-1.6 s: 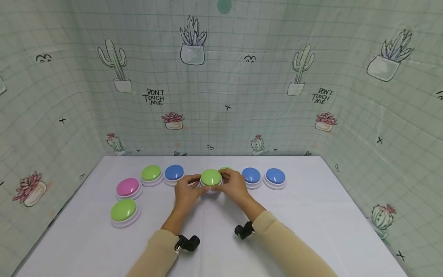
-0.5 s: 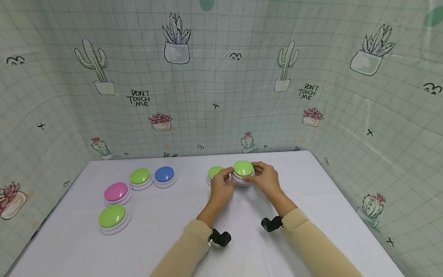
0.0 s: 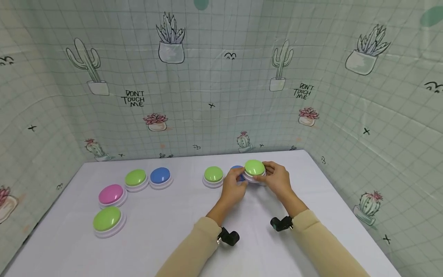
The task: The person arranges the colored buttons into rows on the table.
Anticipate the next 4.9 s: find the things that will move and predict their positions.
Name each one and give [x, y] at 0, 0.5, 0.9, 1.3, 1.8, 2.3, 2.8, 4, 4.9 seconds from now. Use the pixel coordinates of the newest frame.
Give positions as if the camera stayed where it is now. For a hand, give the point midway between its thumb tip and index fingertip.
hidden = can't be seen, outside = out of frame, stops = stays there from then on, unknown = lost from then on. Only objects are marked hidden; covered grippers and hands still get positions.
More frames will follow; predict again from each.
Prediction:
green push button: [255, 168] [272, 167] [281, 167] [287, 170] [287, 172] [286, 170] stops
left hand: [247, 173] [265, 174] [276, 177] [285, 181] [284, 182] [283, 179] [283, 180] [275, 189] [181, 189]
right hand: [260, 168] [277, 167] [286, 167] [293, 171] [292, 173] [290, 171] [290, 172] [288, 169] [201, 179]

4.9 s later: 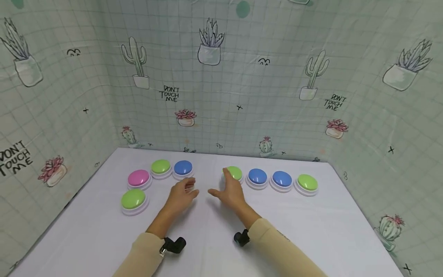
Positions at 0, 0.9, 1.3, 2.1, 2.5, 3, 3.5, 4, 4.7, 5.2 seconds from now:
green push button: [133, 200] [135, 198] [138, 199] [156, 201] [164, 199] [192, 195] [219, 194] [233, 196] stops
left hand: [200, 184] [140, 194] [139, 199] [154, 203] [162, 201] [188, 195] [215, 195] [229, 196] stops
right hand: [219, 178] [172, 195] [166, 197] [163, 198] [171, 197] [197, 192] [224, 193] [238, 195] [239, 197] [239, 198]

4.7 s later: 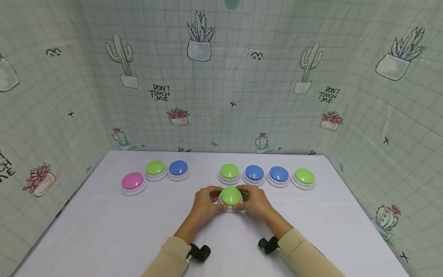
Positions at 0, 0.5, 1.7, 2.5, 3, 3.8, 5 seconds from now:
green push button: [230, 197] [231, 199] [226, 208] stops
pink push button: [132, 182] [132, 182] [132, 182] [134, 182] [139, 186] [169, 196] [182, 203]
left hand: [227, 197] [227, 197] [192, 187] [137, 179] [142, 184] [170, 196] [183, 200]
right hand: [236, 197] [236, 198] [216, 183] [187, 192] [187, 194] [183, 195] [190, 201]

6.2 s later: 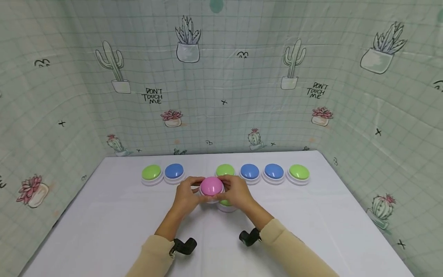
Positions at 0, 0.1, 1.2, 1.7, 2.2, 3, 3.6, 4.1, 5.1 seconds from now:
pink push button: [212, 188] [214, 187] [253, 190] [256, 194] stops
blue push button: [174, 172] [174, 172] [174, 172] [174, 172] [174, 172] [174, 172] [174, 172] [174, 172] [177, 182]
left hand: [210, 186] [212, 185] [251, 189] [255, 194] [254, 194] [253, 194] [242, 182] [199, 165] [179, 180]
right hand: [217, 186] [220, 186] [258, 190] [260, 195] [259, 195] [259, 195] [254, 184] [218, 175] [188, 184]

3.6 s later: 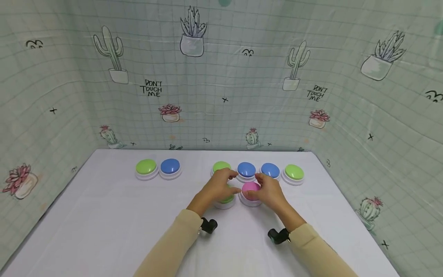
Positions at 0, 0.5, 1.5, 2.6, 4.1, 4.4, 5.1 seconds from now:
blue push button: [170, 167] [170, 167] [173, 179] [173, 188] [185, 186] [203, 180] [247, 180]
left hand: [240, 181] [196, 162] [176, 177] [174, 188] [182, 187] [200, 181] [242, 181]
right hand: [252, 183] [216, 173] [185, 181] [180, 187] [192, 184] [210, 178] [251, 178]

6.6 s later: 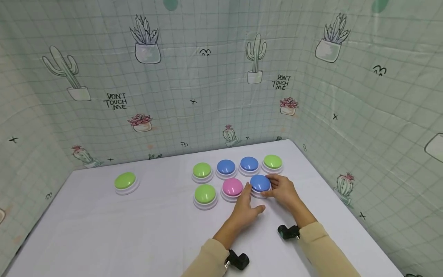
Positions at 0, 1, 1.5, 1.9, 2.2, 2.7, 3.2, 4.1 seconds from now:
green push button: [125, 182] [125, 182] [125, 182] [125, 182] [125, 182] [125, 182] [126, 180] [143, 190]
left hand: [258, 193] [259, 189] [259, 190] [252, 190] [220, 177] [156, 177] [126, 177] [145, 188]
right hand: [264, 184] [265, 180] [265, 180] [256, 173] [228, 166] [177, 179] [159, 193] [162, 191]

